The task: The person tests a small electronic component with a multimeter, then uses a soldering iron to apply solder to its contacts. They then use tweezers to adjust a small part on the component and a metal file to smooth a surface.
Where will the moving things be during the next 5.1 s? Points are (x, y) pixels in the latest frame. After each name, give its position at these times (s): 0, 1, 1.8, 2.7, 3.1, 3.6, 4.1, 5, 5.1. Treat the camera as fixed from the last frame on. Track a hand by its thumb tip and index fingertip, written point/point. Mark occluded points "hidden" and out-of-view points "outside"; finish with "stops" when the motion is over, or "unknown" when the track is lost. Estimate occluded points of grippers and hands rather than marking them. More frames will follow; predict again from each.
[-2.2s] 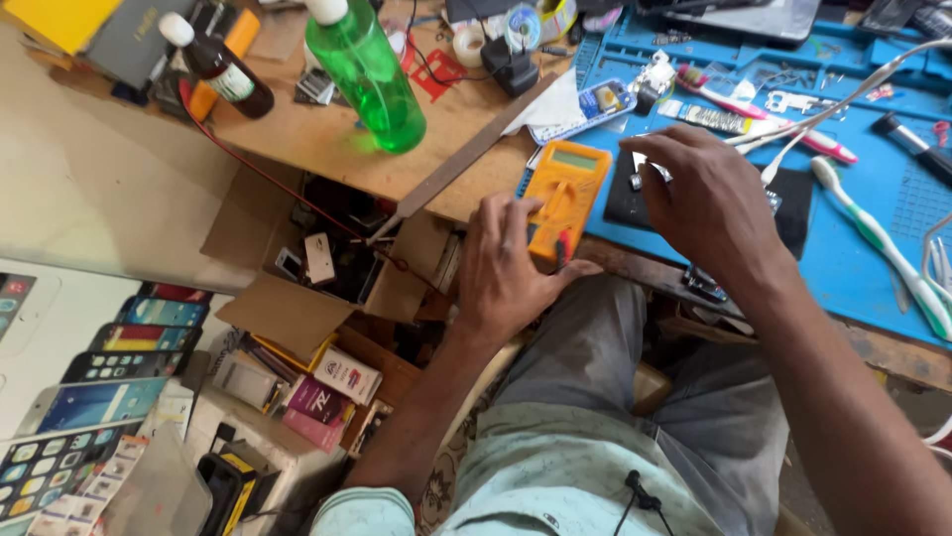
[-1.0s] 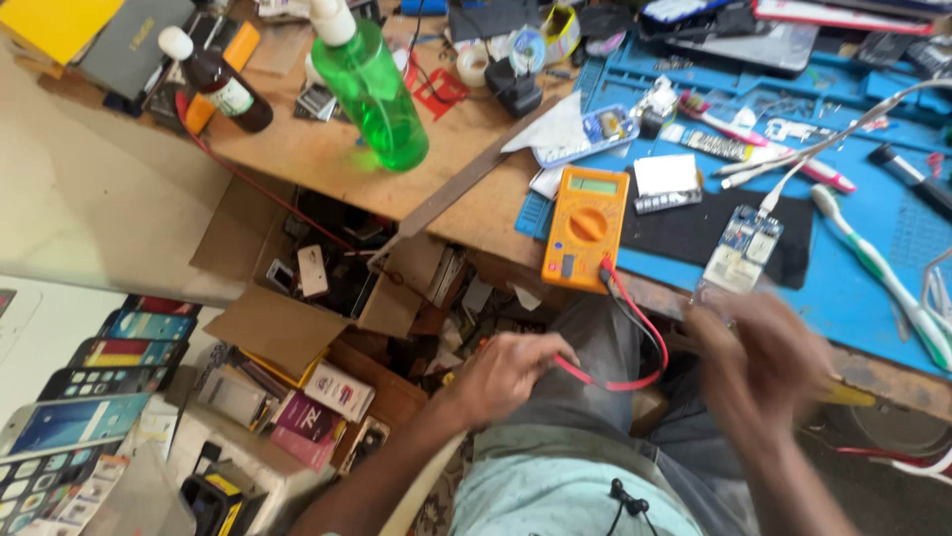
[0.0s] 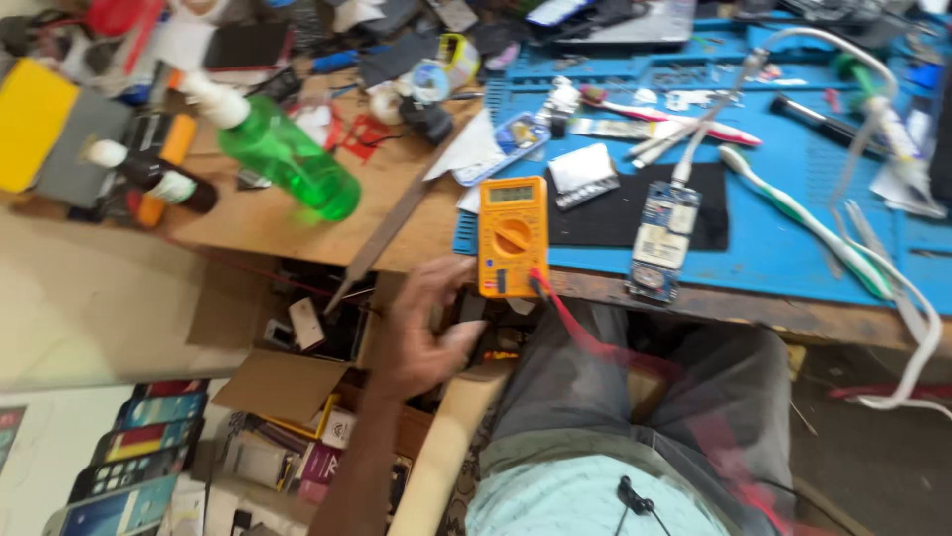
red multimeter probe with lead: (721, 447) (718, 444) (826, 246) (761, 204) (762, 204) (760, 188) (770, 193) (473, 371) (463, 352)
black multimeter probe with lead: (625, 422) (671, 451) (610, 207) (641, 193) (650, 192) (653, 182) (661, 185) (469, 379) (459, 360)
left hand: (481, 325)/(467, 265) (687, 390)/(690, 330) (654, 213)/(660, 201) (675, 198)/(669, 187) (677, 200)/(673, 187) (672, 186)/(667, 171) (679, 192)/(673, 175) (488, 364)/(492, 354) (456, 340)/(467, 332)
right hand: (807, 434)/(796, 391) (666, 402)/(664, 352) (819, 234)/(807, 222) (726, 199)/(725, 196) (730, 197)/(727, 195) (726, 185)/(730, 191) (732, 189)/(738, 197) (735, 210)/(676, 181) (721, 199)/(642, 179)

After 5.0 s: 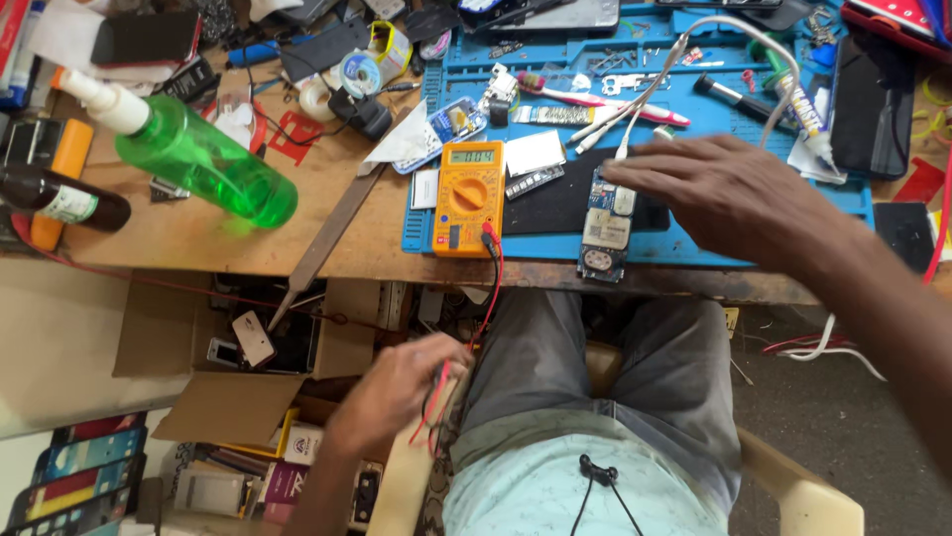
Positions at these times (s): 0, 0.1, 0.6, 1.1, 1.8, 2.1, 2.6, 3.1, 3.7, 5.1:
orange digital multimeter: (469, 197) (469, 197) (469, 197) (469, 197) (469, 197) (469, 197) (469, 197) (442, 192) (323, 242) (309, 203)
red multimeter probe with lead: (439, 384) (427, 366) hidden hidden hidden hidden hidden hidden hidden hidden
black multimeter probe with lead: (436, 393) (424, 375) hidden hidden hidden hidden hidden hidden hidden hidden
blue phone circuit board: (607, 226) (608, 229) (623, 227) (595, 197) (520, 195) (393, 201) (738, 275) (591, 207) (670, 210) (623, 230)
white multi-plug charging cable: (684, 42) (684, 42) (803, 53) (643, 337) (589, 379) (814, 481) hidden hidden hidden hidden
small phone LCD screen with orange flex: (533, 152) (533, 152) (533, 152) (533, 152) (533, 152) (533, 152) (533, 152) (533, 152) (533, 152) (554, 167)
left hand: (453, 375)/(457, 364) (419, 354)/(429, 344) (555, 418)/(569, 360) (607, 249)/(604, 227) (510, 225)/(509, 200) (410, 237)/(399, 223) (617, 311)/(594, 264) (459, 232)/(442, 188) (334, 285)/(303, 241) (547, 161)/(546, 142)
right hand: (673, 193)/(613, 170) (658, 182)/(581, 171) (664, 186)/(627, 182) (661, 261)/(667, 193) (612, 326)/(613, 314) (848, 411)/(850, 376) (719, 306)/(734, 296) (630, 236)/(623, 189) (696, 228)/(706, 184) (636, 214)/(641, 185)

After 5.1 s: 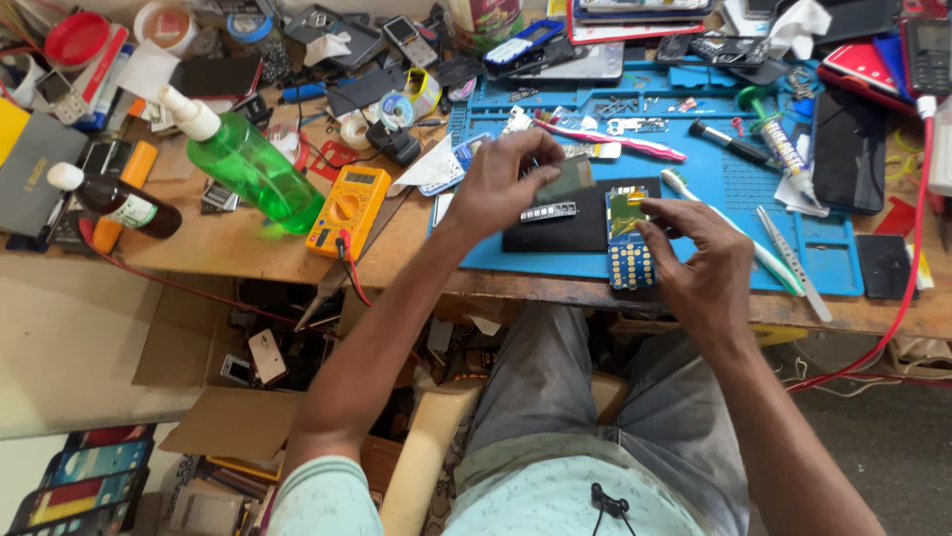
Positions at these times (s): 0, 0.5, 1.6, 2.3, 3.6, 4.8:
blue phone circuit board: (628, 237) (623, 211) (619, 208) (620, 214) stops
small phone LCD screen with orange flex: (565, 177) (586, 239) (502, 221) (492, 191) (500, 180) (510, 175)
left hand: (559, 174)/(559, 156) (599, 238)/(606, 211) (522, 271)/(535, 243) (521, 267)/(528, 237) (524, 261)/(534, 230) (521, 254)/(523, 209)
right hand: (640, 223)/(645, 196) (633, 221)/(618, 219) (612, 265)/(630, 223) (635, 263)/(650, 233) (629, 264)/(640, 234) (610, 268)/(629, 215)

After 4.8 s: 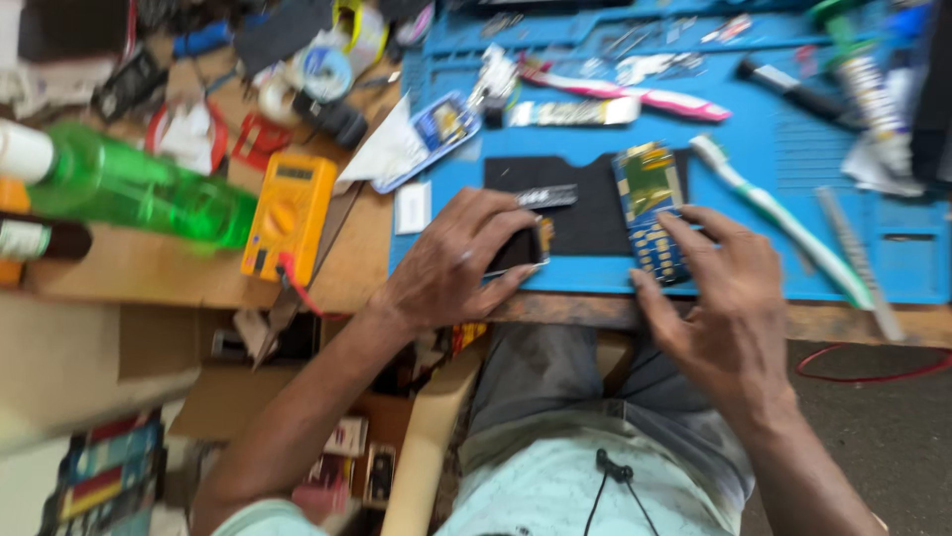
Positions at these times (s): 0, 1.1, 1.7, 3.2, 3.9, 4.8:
blue phone circuit board: (653, 211) (627, 148) stops
small phone LCD screen with orange flex: (519, 247) (726, 262) (696, 262) (697, 251) stops
yellow-handled soldering iron: hidden hidden hidden outside (943, 294) (934, 294)
left hand: (527, 268)/(528, 214) (717, 284)/(755, 262) (685, 287)/(725, 262) (678, 270)/(724, 252) (667, 273)/(726, 252) (666, 275)/(723, 252)
right hand: (638, 278)/(667, 215) (880, 272)/(890, 257) outside outside outside outside

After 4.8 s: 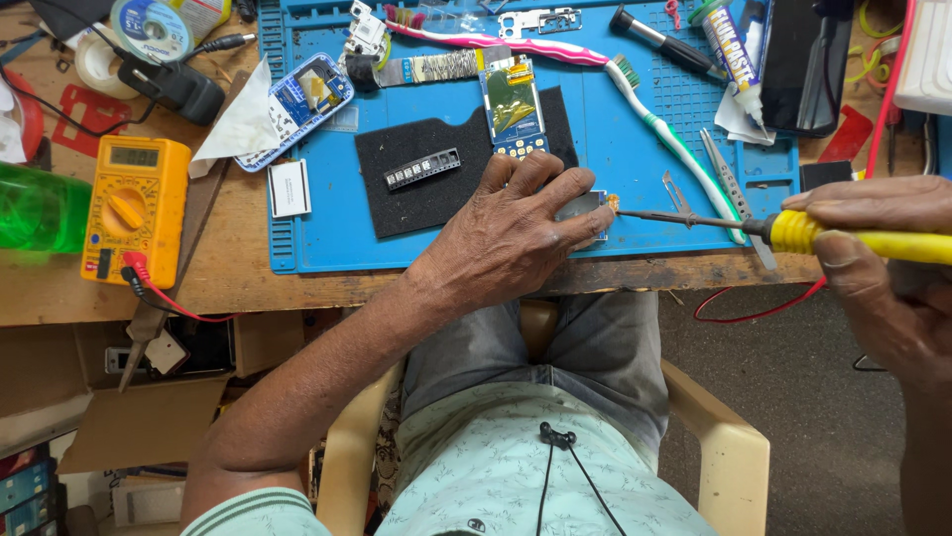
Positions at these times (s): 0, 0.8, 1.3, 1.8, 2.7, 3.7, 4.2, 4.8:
yellow-handled soldering iron: (797, 231) (797, 231) (797, 231) (796, 229) (783, 230) (790, 229) (791, 231) (827, 227)
right hand: (830, 235)/(828, 211) (825, 234)/(826, 207) (821, 233)/(828, 213) (819, 226)/(830, 208) (808, 235)/(817, 215) (811, 235)/(824, 212) (819, 237)/(829, 213) (853, 224)/(852, 210)

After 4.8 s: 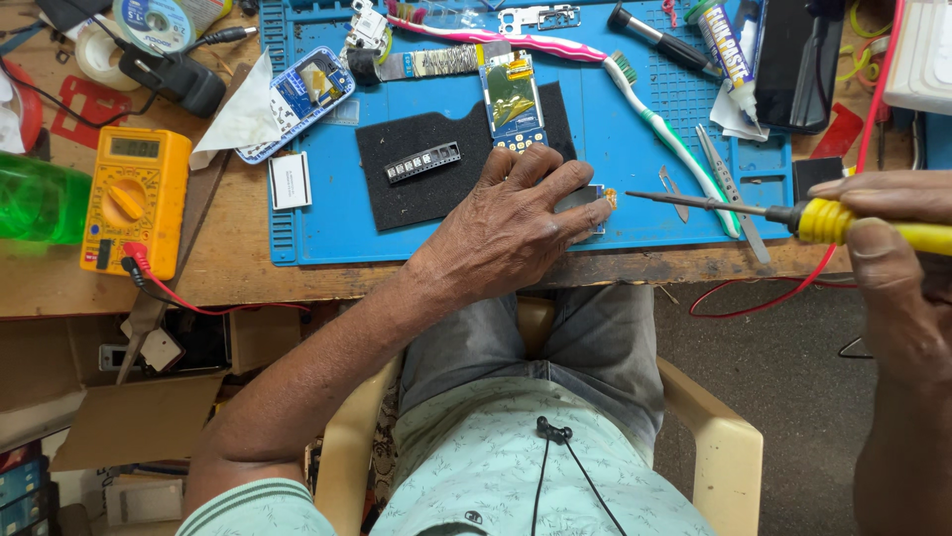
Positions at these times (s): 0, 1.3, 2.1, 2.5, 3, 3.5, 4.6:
small phone LCD screen with orange flex: (585, 208) (595, 209) (594, 208) (594, 205) (593, 206) (596, 207) (620, 192)
yellow-handled soldering iron: (824, 220) (792, 243) (794, 242) (799, 244) (779, 246) (803, 251) (910, 314)
left hand: (563, 234)/(613, 205) (590, 235)/(617, 210) (587, 234)/(618, 209) (589, 232)/(616, 210) (587, 234)/(615, 209) (591, 232)/(616, 210) (611, 211)/(635, 194)
right hand: (850, 217)/(849, 204) (826, 238)/(831, 235) (823, 238)/(832, 233) (826, 239)/(833, 236) (811, 243)/(822, 239) (836, 248)/(843, 248) (951, 337)/(911, 325)

